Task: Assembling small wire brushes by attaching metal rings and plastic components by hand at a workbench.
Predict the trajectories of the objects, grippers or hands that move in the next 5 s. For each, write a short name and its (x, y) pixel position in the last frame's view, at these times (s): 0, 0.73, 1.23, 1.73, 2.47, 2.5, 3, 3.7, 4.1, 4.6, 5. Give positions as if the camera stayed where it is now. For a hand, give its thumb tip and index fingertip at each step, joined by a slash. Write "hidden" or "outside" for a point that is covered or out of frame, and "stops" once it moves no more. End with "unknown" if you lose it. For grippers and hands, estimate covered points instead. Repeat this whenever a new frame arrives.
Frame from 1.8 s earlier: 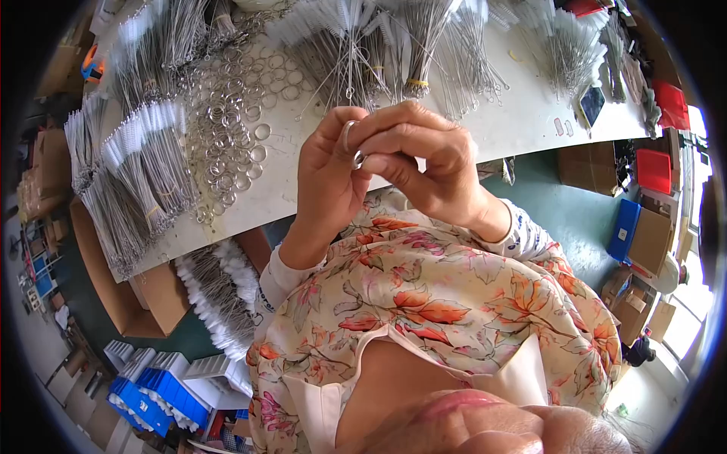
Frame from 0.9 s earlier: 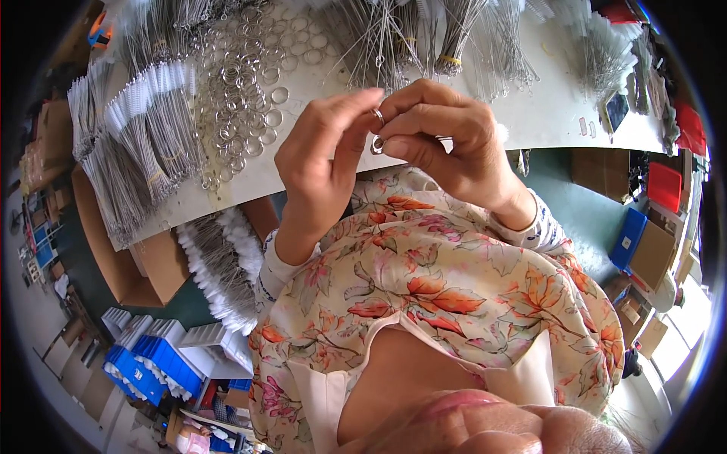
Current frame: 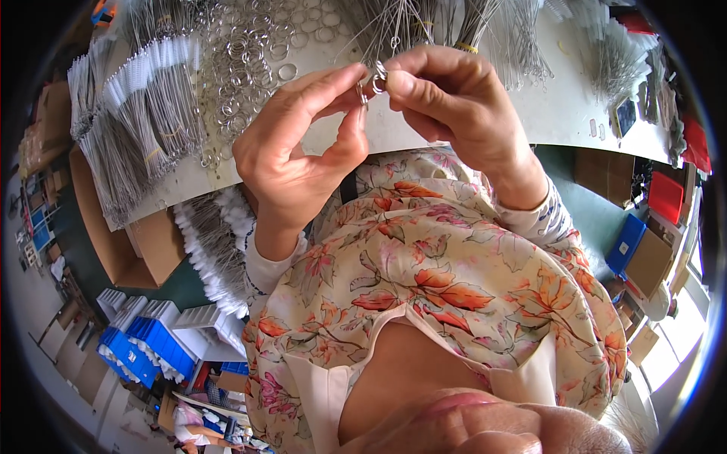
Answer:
metal split ring: (362, 93) (329, 83) (295, 114) stops
bunch of white-bristled wire brushes: (411, 100) (387, 98) stops
bunch of assorted wire brushes: hidden hidden hidden outside outside outside (536, 8) (558, 12) (575, 25) (614, 53) (586, 11)
left hand: (352, 103)/(350, 64) (300, 80)/(299, 54) (200, 88)/(191, 95) (187, 91)/(181, 101) (148, 119)/(155, 112) (141, 122)/(146, 112) (114, 154)/(116, 157) (107, 166)/(108, 163) (105, 164)/(107, 158) (125, 127)/(142, 113) (329, 53)/(333, 21)
right hand: (396, 81)/(382, 93) (357, 116)/(351, 112) outside outside/(467, 3) outside outside (532, 14)/(534, 13) outside/(558, 2) (574, 29)/(574, 25) (614, 46)/(615, 47) (598, 14)/outside

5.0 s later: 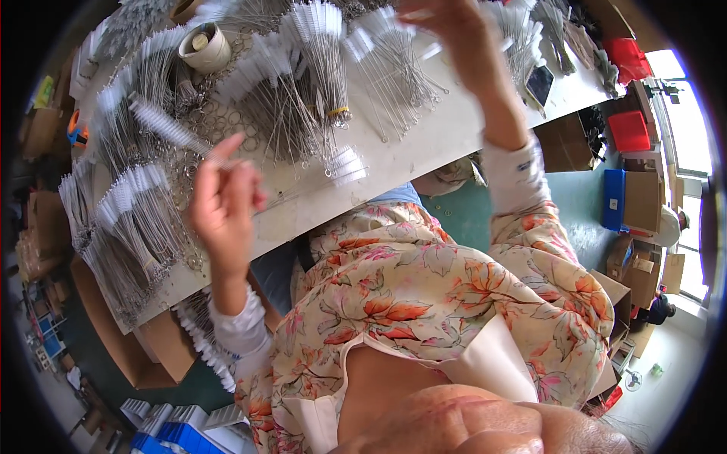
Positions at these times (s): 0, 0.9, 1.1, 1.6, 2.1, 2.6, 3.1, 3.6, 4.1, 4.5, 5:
metal split ring: (245, 211) (245, 211) (245, 211) (245, 211) (234, 227) (224, 224) (203, 223) (204, 224) (169, 243) (142, 291) hidden
bunch of white-bristled wire brushes: (316, 182) (316, 182) (316, 182) (316, 182) (291, 201) (276, 214) (255, 220) (248, 224) (221, 257) (183, 308) hidden
bunch of assorted wire brushes: (420, 23) (315, 141) (319, 183) (478, 133) (311, 193) (260, 208) (242, 221) (225, 222) (212, 255) (184, 321) hidden
left hand: (243, 164)/(240, 138) (267, 180)/(159, 134) (301, 230)/(269, 146) (235, 215)/(229, 211) (221, 226)/(220, 217) (224, 234)/(208, 216) (202, 234)/(187, 214) (195, 231)/(198, 221) (153, 255)/(164, 240) (128, 298)/(142, 289) (257, 305)/(256, 308)
right hand: (429, 19)/(406, 17) (287, 152)/(285, 160) (283, 191)/(281, 194) (435, 142)/(434, 139) (271, 220)/(267, 217) (235, 210)/(236, 214) (223, 229)/(223, 220) (216, 221)/(214, 218) (201, 242)/(197, 238) (229, 232)/(222, 228) (271, 219)/(265, 217)

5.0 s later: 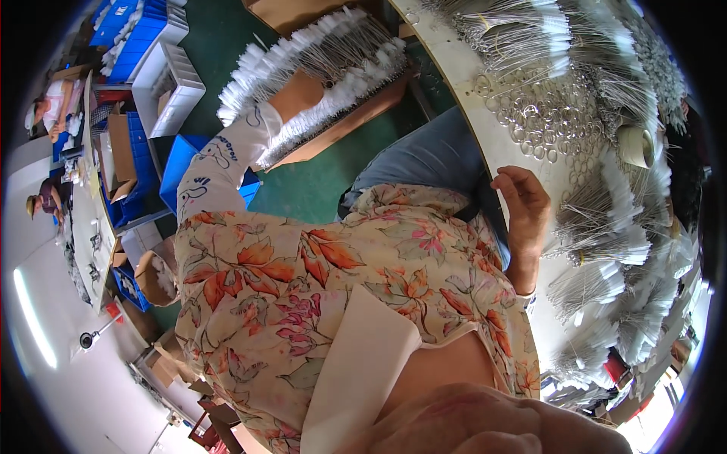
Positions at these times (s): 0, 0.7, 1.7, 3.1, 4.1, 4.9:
bunch of white-bristled wire brushes: hidden hidden (612, 27) hidden (638, 262) (538, 322)
left hand: (354, 114)/(348, 111) outside (611, 54)/(601, 39) unknown
right hand: (501, 180)/(501, 171) (611, 250)/(617, 239) (692, 199)/(687, 191) (683, 293)/(680, 285) (644, 275)/(649, 260) (528, 289)/(529, 287)

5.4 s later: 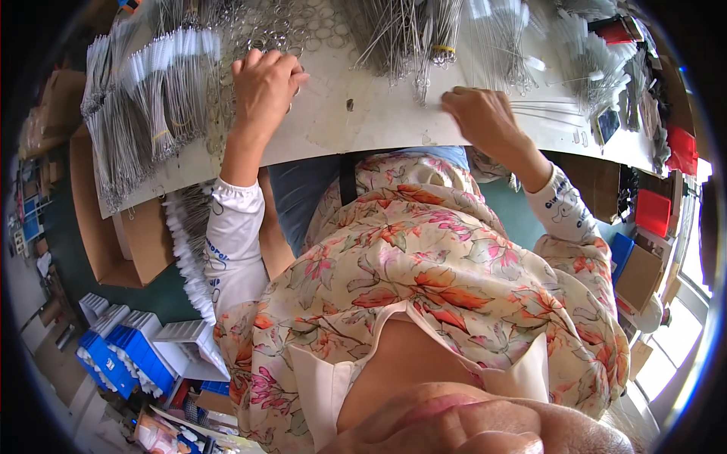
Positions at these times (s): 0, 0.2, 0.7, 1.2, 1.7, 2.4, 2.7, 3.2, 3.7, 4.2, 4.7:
bunch of white-bristled wire brushes: (523, 109) (444, 91) (426, 107) (380, 108) (373, 116) (360, 110) (379, 119) (371, 122) stops
metal split ring: hidden (322, 74) (337, 103) (331, 85) (317, 96) (299, 87) (290, 104) (279, 123) stops
bunch of assorted wire brushes: hidden hidden hidden hidden hidden hidden hidden outside (459, 20) (501, 41) (593, 79)
left hand: (303, 73)/(293, 69) (318, 72)/(320, 73) (325, 102)/(326, 77) (327, 98)/(324, 65) (308, 96)/(317, 68) (291, 93)/(294, 63) (218, 70)/(210, 73) (197, 80)/(194, 87) (118, 106)/(116, 112) (120, 131)/(119, 138) (100, 130)/(103, 121)
right hand: (453, 106)/(454, 106) (395, 88)/(388, 88) (363, 135)/(353, 124) (350, 80)/(339, 92) (345, 102)/(342, 110) (323, 97)/(316, 97) (314, 128)/(304, 122) outside outside (506, 53)/(506, 48) (593, 70)/(596, 72)

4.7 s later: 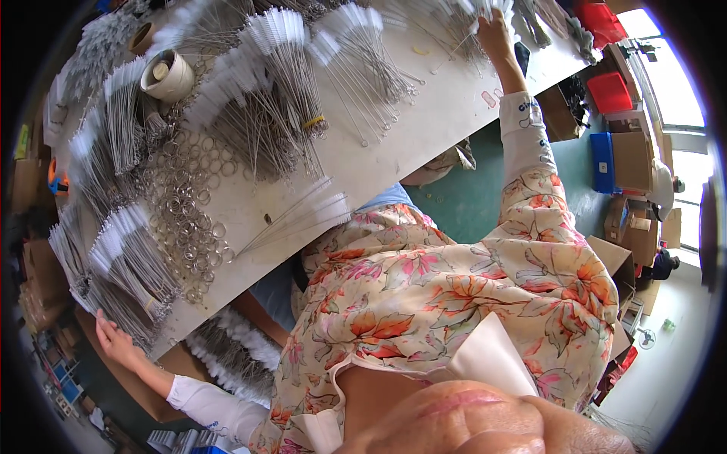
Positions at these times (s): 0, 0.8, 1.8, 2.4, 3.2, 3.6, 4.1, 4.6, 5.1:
bunch of white-bristled wire brushes: (298, 220) (298, 220) (298, 220) (298, 220) (298, 220) (298, 220) (276, 235) (281, 247) (264, 266)
metal split ring: (227, 255) hidden hidden hidden hidden (228, 250) (231, 256) (243, 253) (223, 241)
bunch of assorted wire brushes: (475, 25) (333, 73) (351, 24) (220, 254) (309, 228) (462, 122) (293, 226) (286, 249) (249, 275)
left hand: (101, 318)/(99, 310) (245, 207)/(249, 187) (208, 237)/(219, 228) (244, 198)/(227, 196) (281, 263)/(260, 241) (220, 263)/(215, 264) (218, 275)/(214, 266) (230, 278)/(220, 264) (215, 276)/(192, 268)
right hand: (469, 17)/(474, 17) (349, 50)/(327, 67) (356, 18)/(358, 21) (282, 156)/(258, 142) (277, 248)/(283, 249) (417, 135)/(414, 129) (254, 266)/(249, 264) (259, 268)/(261, 267) (218, 268)/(218, 267)

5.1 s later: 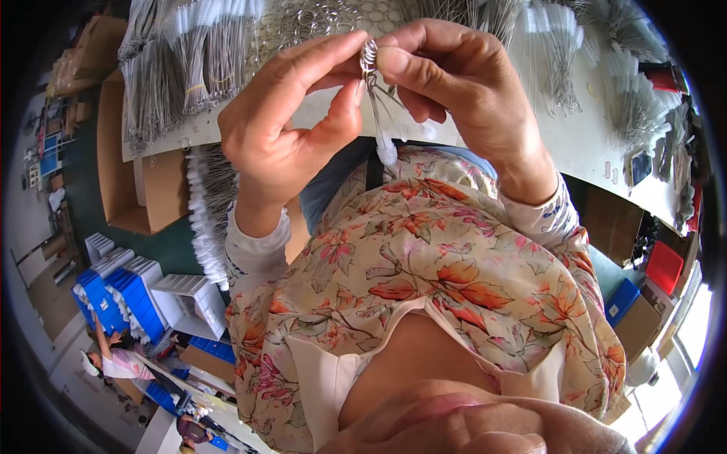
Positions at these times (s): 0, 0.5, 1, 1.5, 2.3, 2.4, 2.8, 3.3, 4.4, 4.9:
bunch of white-bristled wire brushes: (379, 119) (360, 125) (348, 119) (277, 144) hidden hidden hidden hidden hidden hidden
metal split ring: (366, 62) (360, 73) (323, 78) (226, 105) hidden hidden hidden hidden hidden hidden
bunch of assorted wire brushes: (403, 100) (402, 93) (343, 116) (275, 156) hidden hidden hidden hidden hidden hidden
left hand: (351, 73)/(354, 36) (347, 74)/(355, 49) (303, 80)/(316, 62) (197, 114)/(223, 101) (286, 195)/(285, 191) (313, 182)/(310, 178) outside outside unknown
right hand: (383, 62)/(369, 67) (384, 84)/(377, 73) (347, 88)/(337, 84) (262, 132)/(257, 123) (346, 128)/(343, 125) (350, 126)/(344, 125) (421, 24)/(412, 22) outside outside unknown

